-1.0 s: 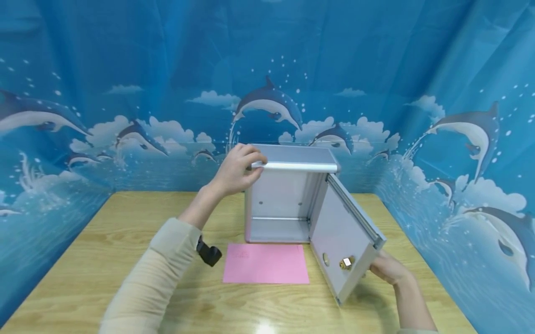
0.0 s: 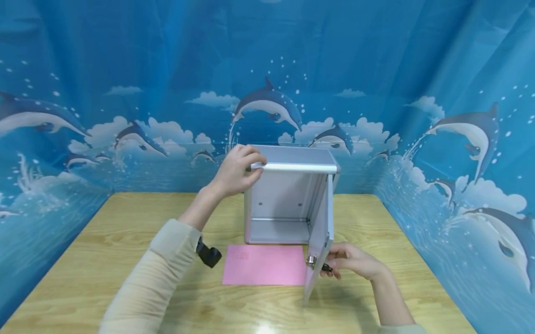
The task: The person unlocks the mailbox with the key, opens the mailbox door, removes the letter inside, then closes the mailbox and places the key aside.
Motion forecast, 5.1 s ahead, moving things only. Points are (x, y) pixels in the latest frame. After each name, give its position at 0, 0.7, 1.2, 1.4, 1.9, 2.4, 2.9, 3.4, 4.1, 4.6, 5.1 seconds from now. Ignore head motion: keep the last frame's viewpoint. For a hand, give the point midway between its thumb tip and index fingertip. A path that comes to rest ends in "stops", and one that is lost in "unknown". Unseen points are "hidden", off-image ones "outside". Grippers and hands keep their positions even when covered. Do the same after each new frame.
silver mailbox door: (320, 238) (309, 232) (300, 230) (298, 227) (293, 219) (290, 214) stops
small key with black head: (326, 267) (305, 263) (293, 255) (288, 252) (276, 241) (267, 227) (263, 217) stops
right hand: (325, 265) (306, 262) (293, 255) (287, 251) (275, 241) (266, 230) (262, 221) stops

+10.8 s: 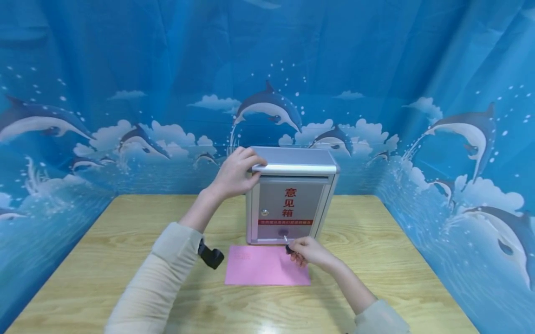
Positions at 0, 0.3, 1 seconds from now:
small key with black head: (288, 247) (311, 258) (317, 267)
right hand: (288, 251) (311, 261) (317, 267)

